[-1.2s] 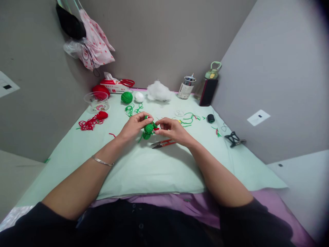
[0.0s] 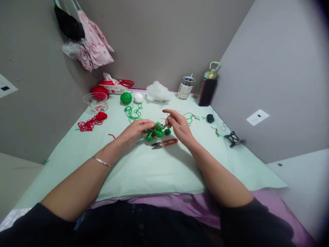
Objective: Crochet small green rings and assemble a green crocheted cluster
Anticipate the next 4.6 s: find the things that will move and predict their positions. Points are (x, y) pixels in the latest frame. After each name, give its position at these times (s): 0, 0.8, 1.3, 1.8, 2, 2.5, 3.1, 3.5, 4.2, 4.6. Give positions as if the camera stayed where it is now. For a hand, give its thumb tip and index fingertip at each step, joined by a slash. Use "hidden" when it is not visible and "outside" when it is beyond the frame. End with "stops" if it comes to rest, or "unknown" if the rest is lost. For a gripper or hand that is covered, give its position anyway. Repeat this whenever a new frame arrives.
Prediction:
green crocheted cluster with red and white accents: (156, 132) (151, 129) (149, 132) (158, 134) (159, 135) (160, 135) (157, 132) stops
thin metal yarn needle: (164, 119) (159, 120) (159, 123) hidden hidden hidden hidden (162, 121) stops
left hand: (156, 124)/(157, 127) (155, 121)/(152, 125) (156, 122)/(151, 128) (161, 131)/(158, 130) (161, 131)/(161, 132) (162, 131)/(160, 132) (157, 124)/(157, 126) stops
right hand: (168, 117)/(163, 112) (158, 125)/(158, 119) (157, 129)/(158, 124) (165, 118)/(165, 120) (164, 119)/(165, 121) (164, 120)/(165, 122) (170, 113)/(169, 115) (163, 120)/(165, 119) stops

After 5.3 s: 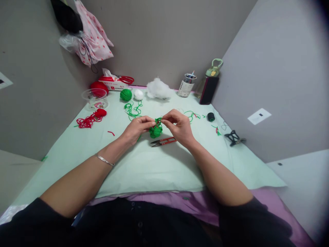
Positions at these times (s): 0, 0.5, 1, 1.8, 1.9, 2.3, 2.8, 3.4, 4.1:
green crocheted cluster with red and white accents: (156, 128) (157, 128) (157, 128) (154, 134) (154, 135) (154, 136) (156, 141) (155, 130) (157, 135)
thin metal yarn needle: hidden hidden hidden (157, 125) (158, 124) (160, 121) (164, 117) (166, 117) hidden
left hand: (158, 123)/(155, 124) (158, 123)/(155, 123) (159, 124)/(156, 122) (161, 128)/(162, 130) (161, 130)/(162, 130) (161, 130)/(158, 132) (162, 134)/(158, 136) (160, 124)/(161, 125) (160, 127)/(161, 131)
right hand: (161, 120)/(163, 123) (159, 121)/(163, 123) (160, 121)/(162, 123) (159, 124)/(154, 124) (158, 126)/(156, 126) (160, 127)/(160, 128) (167, 116)/(168, 116) (171, 112)/(173, 111) (174, 109)/(176, 107)

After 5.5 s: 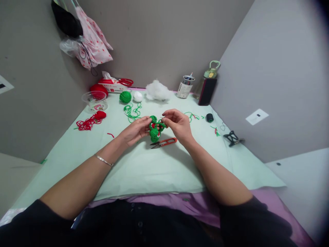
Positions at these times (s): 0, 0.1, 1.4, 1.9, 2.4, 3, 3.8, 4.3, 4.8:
green crocheted cluster with red and white accents: (156, 129) (156, 128) (156, 129) (155, 130) (159, 135) (162, 142) (159, 132) (158, 132) (156, 132)
left hand: (153, 118)/(154, 122) (153, 118)/(153, 121) (155, 122)/(156, 117) (157, 125)/(156, 119) (160, 130)/(159, 127) (163, 131)/(163, 130) (155, 123)/(157, 120) (157, 128)/(155, 121) (157, 130)/(155, 123)
right hand: (162, 120)/(163, 116) (162, 120)/(161, 119) (159, 122)/(160, 124) (159, 124)/(161, 123) (161, 121)/(161, 123) (173, 108)/(177, 111) (162, 123)/(159, 125) (162, 126)/(159, 127) (158, 126)/(159, 127)

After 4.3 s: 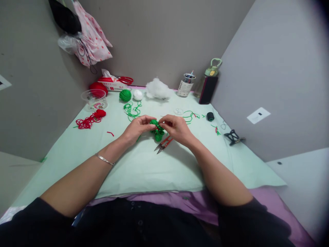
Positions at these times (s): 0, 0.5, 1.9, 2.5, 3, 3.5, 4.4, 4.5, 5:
green crocheted cluster with red and white accents: (158, 130) (156, 131) (157, 138) (155, 144) (155, 143) (156, 141) (155, 144) (155, 144) (153, 137)
thin metal yarn needle: hidden hidden hidden (164, 116) (162, 119) (160, 123) (162, 119) (162, 119) (164, 117)
left hand: (157, 126)/(156, 120) (157, 128)/(155, 122) (161, 128)/(163, 128) (165, 134)/(163, 132) (164, 128)/(165, 129) (159, 124)/(158, 127) unknown
right hand: (162, 125)/(159, 126) (158, 124)/(159, 126) (160, 121)/(162, 122) (164, 113)/(170, 117) (163, 115)/(165, 117) (162, 115)/(163, 117) (164, 114)/(165, 116) (164, 113)/(166, 116) (167, 111)/(169, 114)

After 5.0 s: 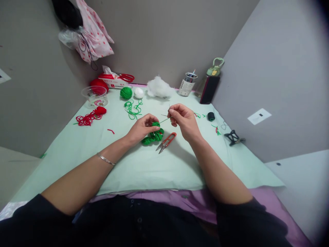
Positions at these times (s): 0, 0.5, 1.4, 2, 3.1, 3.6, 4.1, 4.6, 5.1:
green crocheted cluster with red and white accents: (154, 135) (154, 131) (153, 133) (153, 131) (153, 139) (149, 141) (147, 134) (144, 129) (144, 130)
red thread snips: (167, 142) (167, 142) (167, 142) (167, 142) (167, 142) (167, 142) (167, 142) (164, 139) (162, 119)
thin metal yarn needle: (165, 115) (159, 120) (159, 124) hidden hidden (164, 115) (166, 119) (167, 123) (167, 123)
short green yarn tail: hidden hidden hidden hidden (166, 122) (163, 128) (162, 123) (153, 109) (152, 109)
left hand: (161, 129)/(158, 124) (158, 124)/(153, 119) (159, 126)/(154, 121) (160, 126)/(155, 120) (164, 131)/(160, 128) (164, 134)/(164, 130) (157, 124)/(159, 123) (154, 121)/(155, 112) (154, 124)/(157, 110)
right hand: (169, 110)/(170, 112) (163, 121)/(159, 122) (161, 124)/(160, 126) (162, 122)/(162, 123) (170, 112)/(170, 114) (165, 113)/(171, 117) (173, 113)/(174, 114) (171, 141)/(168, 141) (164, 120)/(163, 125)

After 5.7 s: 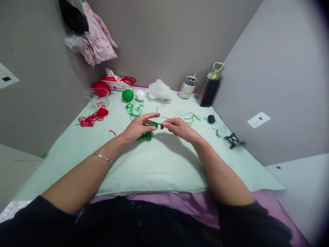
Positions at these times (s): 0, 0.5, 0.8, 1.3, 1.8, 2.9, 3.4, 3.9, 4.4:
green crocheted cluster with red and white accents: (148, 133) (145, 129) (147, 127) (149, 128) (154, 123) (159, 118) (155, 125) (146, 123) (152, 128)
red thread snips: (161, 125) (184, 117) (184, 121) (187, 129) stops
short green yarn tail: (157, 112) (154, 123) (152, 130) (149, 141) stops
left hand: (157, 129)/(160, 115) (151, 116)/(153, 110) (148, 112)/(152, 109) (148, 113)/(149, 107) (152, 118)/(150, 117) (151, 118)/(150, 121) (153, 118)/(153, 117) (151, 112)/(149, 112) (155, 118)/(154, 119)
right hand: (162, 123)/(162, 131) (183, 107)/(181, 111) (163, 121)/(161, 116) (158, 123)/(151, 126) (163, 123)/(158, 121) (168, 120)/(165, 115) (163, 121)/(159, 120) (160, 120)/(157, 121) (157, 124)/(158, 126)

